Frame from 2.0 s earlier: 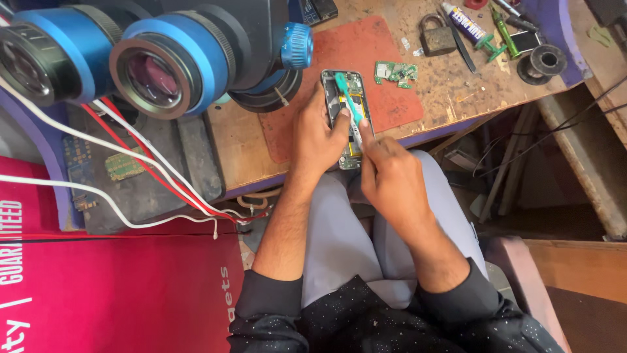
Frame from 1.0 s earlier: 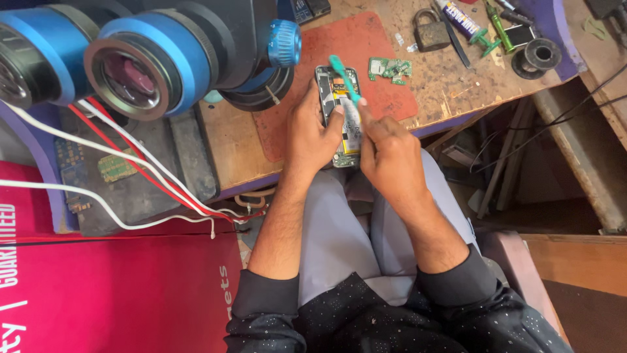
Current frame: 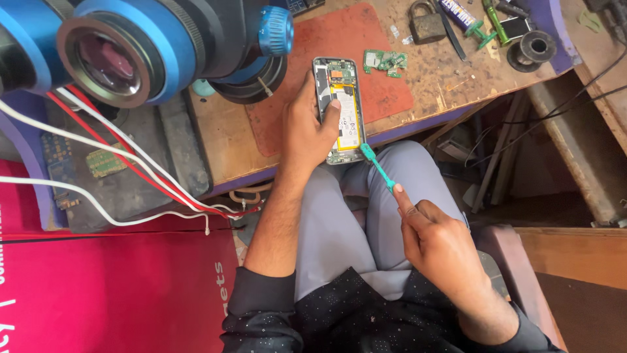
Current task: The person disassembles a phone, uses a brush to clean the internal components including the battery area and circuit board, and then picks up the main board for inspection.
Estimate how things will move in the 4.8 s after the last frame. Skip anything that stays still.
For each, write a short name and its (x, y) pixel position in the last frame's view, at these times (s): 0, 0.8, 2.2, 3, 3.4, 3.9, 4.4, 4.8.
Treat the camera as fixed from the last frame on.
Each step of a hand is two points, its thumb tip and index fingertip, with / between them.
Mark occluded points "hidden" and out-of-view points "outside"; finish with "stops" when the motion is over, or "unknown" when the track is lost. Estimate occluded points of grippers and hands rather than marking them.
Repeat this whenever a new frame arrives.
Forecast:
opened smartphone with exposed battery: (341, 111) (339, 110) (341, 109) (341, 108) (341, 108) (342, 110) (332, 101) (328, 95)
green toothbrush: (392, 185) (368, 102) (392, 180) (391, 177) (391, 176) (391, 177) (392, 175) (402, 170)
left hand: (334, 104)/(320, 66) (334, 100)/(332, 77) (334, 100)/(329, 71) (333, 99)/(329, 71) (333, 101)/(327, 71) (334, 101)/(327, 70) (323, 95)/(304, 63) (320, 93)/(296, 65)
right hand: (404, 220)/(393, 188) (374, 136)/(370, 101) (402, 214)/(395, 182) (398, 211)/(394, 179) (398, 211)/(394, 178) (397, 210)/(394, 178) (397, 209)/(395, 177) (405, 202)/(403, 170)

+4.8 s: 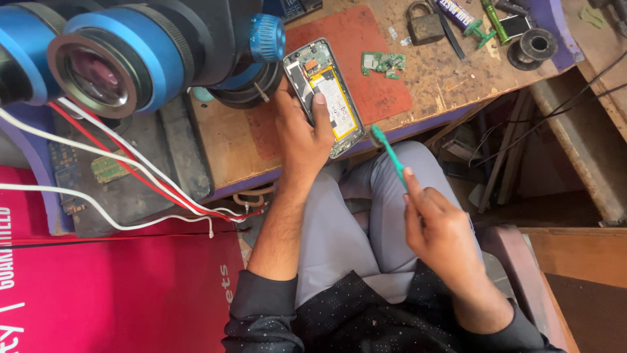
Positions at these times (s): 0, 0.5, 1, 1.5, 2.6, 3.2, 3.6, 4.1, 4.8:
green toothbrush: (402, 172) (396, 171) (387, 175) (374, 187) (392, 168) (376, 188) (381, 181) (390, 171) (403, 167)
right hand: (405, 203)/(402, 172) (398, 205)/(397, 172) (393, 209)/(390, 177) (384, 219)/(377, 189) (395, 199)/(394, 169) (391, 215)/(384, 185) (394, 209)/(389, 179) (395, 205)/(392, 173) (407, 197)/(405, 168)

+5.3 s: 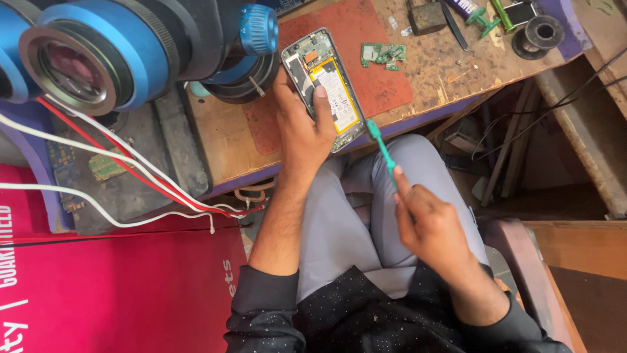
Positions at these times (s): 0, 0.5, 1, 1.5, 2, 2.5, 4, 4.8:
opened smartphone with exposed battery: (325, 89) (327, 89) (327, 90) (325, 89) (337, 108) (337, 106) (334, 120) (334, 133)
green toothbrush: (393, 168) (371, 192) (400, 163) (374, 184) (387, 125) (368, 93) (390, 96) (387, 100)
left hand: (319, 91)/(291, 61) (320, 90)/(291, 61) (320, 91)/(290, 61) (319, 90)/(290, 60) (330, 96)/(327, 68) (327, 95)/(323, 71) (324, 87)/(329, 82) (325, 93)/(331, 97)
right hand: (398, 200)/(395, 168) (393, 213)/(384, 183) (402, 197)/(397, 167) (389, 216)/(378, 186) (392, 153)/(390, 122) (375, 124)/(370, 89) (394, 120)/(397, 92) (390, 123)/(394, 94)

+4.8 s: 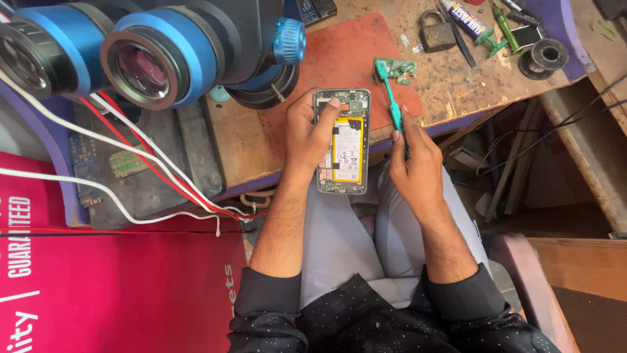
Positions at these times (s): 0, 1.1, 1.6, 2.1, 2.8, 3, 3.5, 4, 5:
opened smartphone with exposed battery: (343, 141) (351, 120) (352, 123) (353, 123) (353, 123) (355, 122) (355, 122) (357, 125) (355, 127)
green toothbrush: (396, 112) (409, 110) (359, 115) (373, 99) (356, 108) (352, 110) (347, 104) (349, 115) (382, 107)
left hand: (336, 101)/(342, 106) (342, 94)/(333, 87) (349, 107)/(328, 73) (351, 106)/(339, 83) (349, 104)/(341, 84) (350, 105)/(341, 84) (348, 107)/(334, 75) (352, 111)/(338, 80) (347, 103)/(336, 83)
right hand: (397, 134)/(403, 106) (409, 136)/(415, 107) (372, 149)/(365, 116) (380, 136)/(372, 102) (367, 141)/(363, 106) (363, 142)/(357, 108) (356, 139)/(348, 103) (361, 150)/(353, 113) (391, 143)/(384, 108)

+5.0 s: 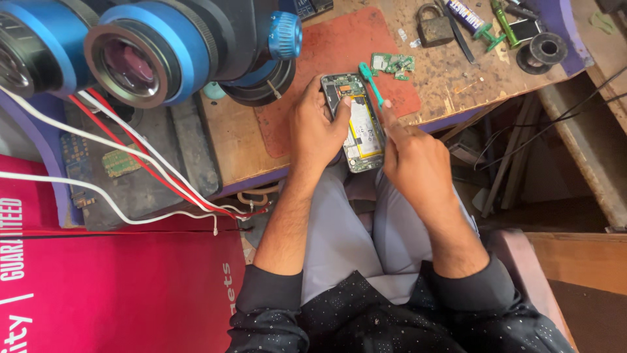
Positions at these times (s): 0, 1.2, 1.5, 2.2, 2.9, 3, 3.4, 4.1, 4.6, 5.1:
opened smartphone with exposed battery: (355, 123) (336, 101) (335, 98) (333, 100) (336, 97) (335, 100) (333, 99) (336, 94) (340, 93) (321, 90)
green toothbrush: (382, 102) (388, 171) (404, 172) (430, 154) (392, 188) (415, 171) (377, 190) (405, 181) (415, 172) (412, 170)
left hand: (346, 98)/(336, 77) (321, 86)/(297, 75) (321, 88)/(295, 74) (321, 89)/(300, 83) (324, 90)/(300, 80) (323, 89)/(299, 82) (324, 89)/(298, 78) (314, 88)/(284, 74) (319, 99)/(299, 74) (307, 98)/(302, 92)
right hand: (391, 138)/(385, 103) (393, 215)/(392, 175) (407, 209)/(408, 173) (429, 190)/(430, 164) (408, 213)/(399, 182) (424, 197)/(424, 164) (393, 228)/(388, 189) (412, 211)/(411, 175) (418, 203)/(420, 169) (415, 200)/(416, 166)

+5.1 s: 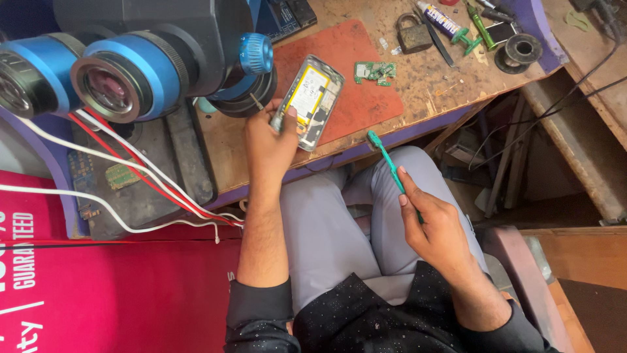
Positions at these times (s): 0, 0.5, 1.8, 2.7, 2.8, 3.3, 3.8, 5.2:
opened smartphone with exposed battery: (308, 102) (325, 116) stops
green toothbrush: (396, 172) (359, 104) (357, 117) (350, 106) (346, 106) (332, 99) (334, 92) (353, 105)
left hand: (295, 110)/(290, 105) (319, 122)/(308, 120) stops
right hand: (401, 200)/(399, 167) (366, 129)/(363, 96) (366, 147)/(360, 114) (361, 141)/(357, 104) (355, 140)/(350, 103) (345, 134)/(339, 98) (347, 125)/(339, 91) (363, 139)/(359, 103)

